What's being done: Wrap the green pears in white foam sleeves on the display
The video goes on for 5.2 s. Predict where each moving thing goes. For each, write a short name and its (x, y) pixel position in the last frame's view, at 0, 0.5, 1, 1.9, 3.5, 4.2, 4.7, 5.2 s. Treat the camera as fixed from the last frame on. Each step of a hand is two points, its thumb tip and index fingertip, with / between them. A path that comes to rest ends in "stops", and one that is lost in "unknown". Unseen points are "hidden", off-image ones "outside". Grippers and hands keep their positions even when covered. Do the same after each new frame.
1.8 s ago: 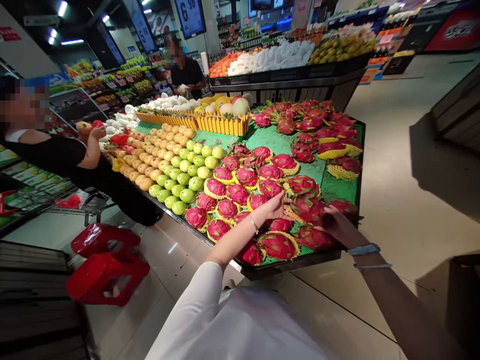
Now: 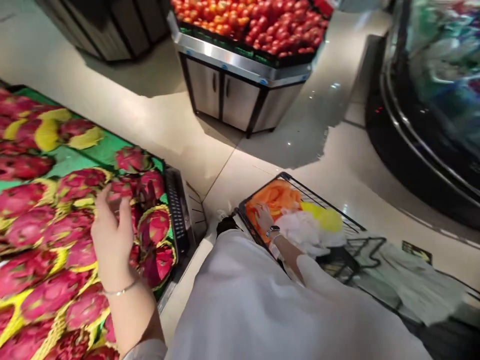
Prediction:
pale yellow foam net sleeve: hidden hidden (288, 221) (174, 287) (155, 307) (166, 288) (174, 262) (168, 271)
left hand: (125, 201)/(107, 185) (210, 247)/(208, 235) (198, 260)/(201, 252) (160, 300)/(166, 280) (116, 335)/(143, 316) (131, 308)/(151, 287) (163, 282)/(162, 274) (149, 293)/(150, 278)

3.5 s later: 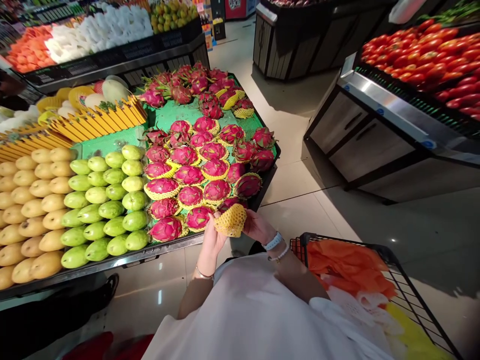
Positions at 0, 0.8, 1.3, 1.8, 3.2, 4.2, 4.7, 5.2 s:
pale yellow foam net sleeve: (231, 220) (244, 216) (257, 208) (254, 208) (246, 205) (267, 157) (258, 161) (254, 167)
left hand: (211, 211)/(220, 218) (229, 205)/(233, 209) (245, 212)/(242, 208) (240, 207)/(239, 203) (239, 210)/(235, 195) (257, 161)/(257, 163) (250, 170)/(247, 165) (234, 171)/(237, 174)

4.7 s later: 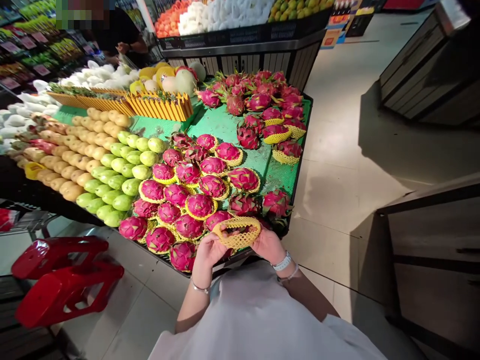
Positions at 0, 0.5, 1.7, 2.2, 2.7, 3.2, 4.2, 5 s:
pale yellow foam net sleeve: (237, 233) (222, 239) (183, 244) (175, 247) (176, 249) (171, 247) (176, 229) (203, 232)
left hand: (220, 237)/(222, 229) (201, 229)/(206, 230) unknown

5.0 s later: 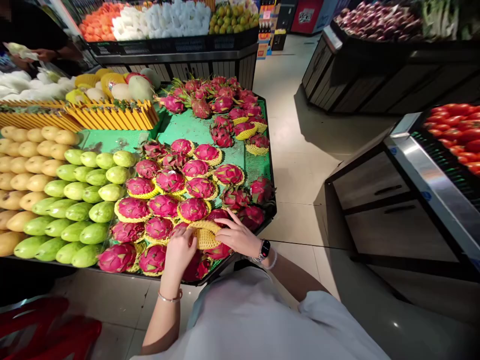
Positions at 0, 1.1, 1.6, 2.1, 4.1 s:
pale yellow foam net sleeve: (205, 235) (233, 222) (234, 198) (246, 196) (266, 194)
dragon fruit with a sticker: (261, 190) (262, 192) (269, 181) (273, 177) (281, 184)
left hand: (192, 235)/(195, 231) (226, 222)/(228, 223) (224, 203)/(228, 201) (239, 200)/(244, 193) (260, 185)/(266, 182)
right hand: (220, 237)/(216, 241) (265, 187)/(263, 188) (277, 175)/(274, 176) (293, 164)/(288, 169) (288, 177)/(271, 177)

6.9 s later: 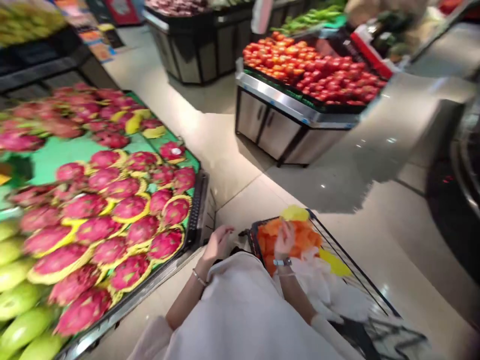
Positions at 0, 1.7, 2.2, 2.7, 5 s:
yellow foam net sleeve: (295, 214) (151, 247) (165, 219) (172, 219) (185, 185)
pink dragon fruit: (184, 180) (186, 162) (167, 190) (169, 204) (184, 176)
left hand: (230, 230)/(233, 228) (118, 251)/(124, 234) (133, 232)/(132, 220) (152, 219)/(165, 201) unknown
right hand: (265, 222)/(257, 213) (188, 172)/(182, 152) (173, 184)/(167, 180) (175, 201)/(164, 193) unknown

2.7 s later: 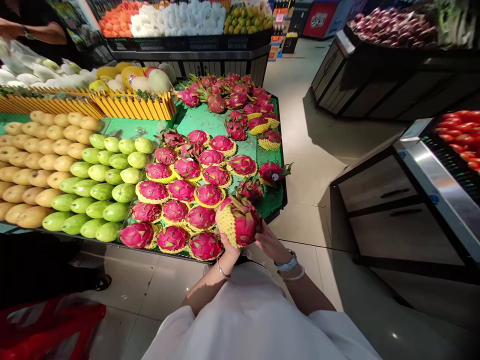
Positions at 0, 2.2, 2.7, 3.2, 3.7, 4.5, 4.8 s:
yellow foam net sleeve: (227, 223) (257, 202) stops
pink dragon fruit: (241, 220) (268, 202) stops
bright yellow foam net sleeve: hidden hidden (371, 269) (317, 160) (303, 171) (260, 168) (259, 161)

